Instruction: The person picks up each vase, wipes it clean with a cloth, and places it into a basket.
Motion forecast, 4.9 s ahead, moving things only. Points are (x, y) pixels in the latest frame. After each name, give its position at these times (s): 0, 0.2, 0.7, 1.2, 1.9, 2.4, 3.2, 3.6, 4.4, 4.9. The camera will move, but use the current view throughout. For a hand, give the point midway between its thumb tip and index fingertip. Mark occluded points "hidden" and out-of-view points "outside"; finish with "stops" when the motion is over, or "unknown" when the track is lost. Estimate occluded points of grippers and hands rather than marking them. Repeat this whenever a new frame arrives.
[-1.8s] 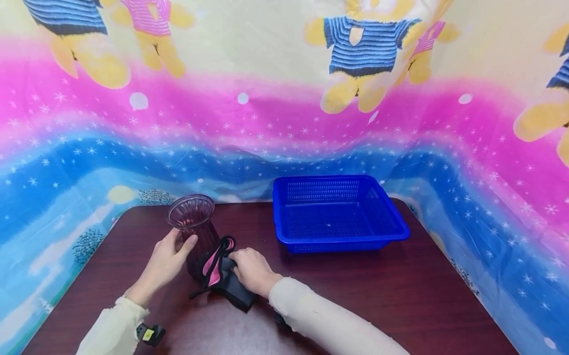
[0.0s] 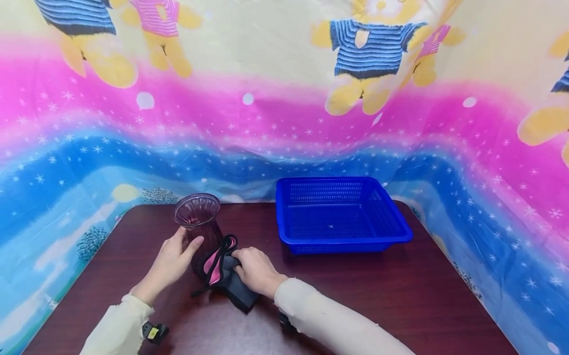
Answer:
black and pink cloth: (225, 275) (223, 269) (219, 256) (217, 252) (223, 272) (226, 277) (219, 256) (217, 251) (222, 271) (225, 278)
right hand: (235, 264) (234, 258) (230, 245) (227, 243) (234, 262) (236, 267) (228, 246) (226, 241) (234, 261) (237, 268)

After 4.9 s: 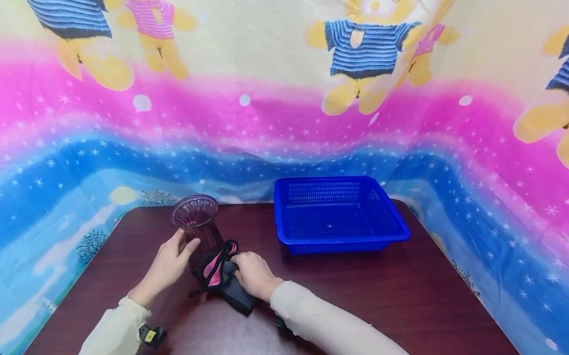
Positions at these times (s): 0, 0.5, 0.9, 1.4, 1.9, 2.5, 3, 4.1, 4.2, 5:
black and pink cloth: (223, 279) (221, 272) (219, 262) (215, 253) (218, 262) (222, 275) (222, 273) (218, 263) (219, 267) (224, 277)
right hand: (236, 269) (232, 260) (229, 252) (225, 243) (227, 254) (233, 265) (232, 262) (228, 255) (229, 258) (234, 266)

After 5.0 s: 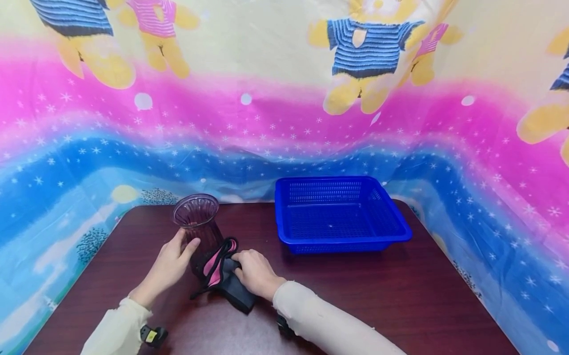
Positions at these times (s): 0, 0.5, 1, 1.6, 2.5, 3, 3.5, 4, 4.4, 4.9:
black and pink cloth: (224, 276) (224, 277) (225, 277) (225, 277) (223, 273) (218, 256) (218, 260) (222, 276) (224, 280) (221, 271)
right hand: (234, 265) (234, 266) (234, 266) (234, 266) (234, 261) (228, 245) (228, 251) (233, 267) (235, 269) (232, 261)

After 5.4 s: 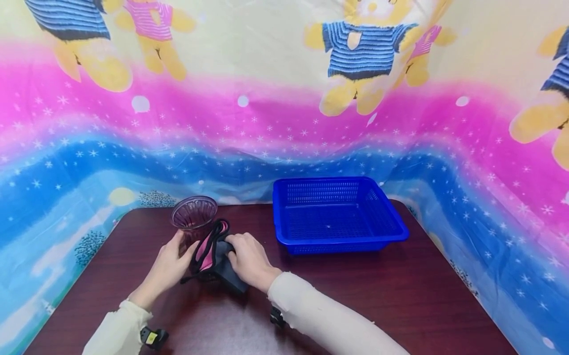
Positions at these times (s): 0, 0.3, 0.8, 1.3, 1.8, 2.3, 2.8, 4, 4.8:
black and pink cloth: (217, 258) (215, 253) (216, 261) (220, 274) (223, 278) (219, 267) (215, 254) (221, 274) (221, 274)
right hand: (228, 248) (226, 243) (227, 252) (233, 265) (235, 269) (229, 257) (226, 245) (233, 265) (233, 264)

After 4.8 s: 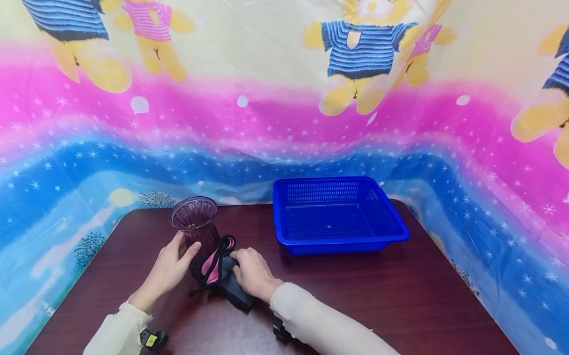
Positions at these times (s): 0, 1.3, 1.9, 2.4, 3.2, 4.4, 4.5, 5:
black and pink cloth: (221, 275) (217, 264) (222, 277) (223, 280) (223, 280) (223, 276) (223, 274) (219, 266)

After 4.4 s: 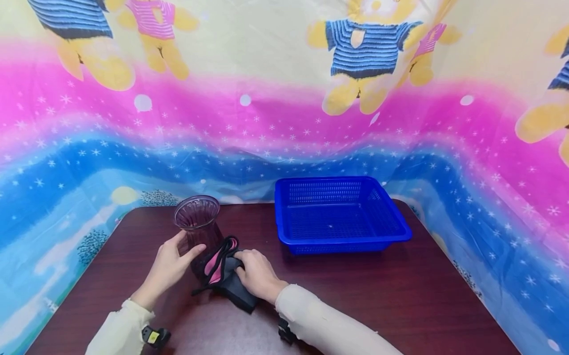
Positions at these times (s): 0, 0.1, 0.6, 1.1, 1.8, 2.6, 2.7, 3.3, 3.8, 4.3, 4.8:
black and pink cloth: (225, 275) (225, 273) (220, 264) (216, 253) (220, 263) (224, 273) (223, 270) (217, 254) (218, 256) (223, 270) (225, 276)
right hand: (236, 264) (236, 262) (233, 253) (228, 243) (232, 255) (236, 262) (235, 259) (228, 243) (230, 248) (235, 260) (237, 266)

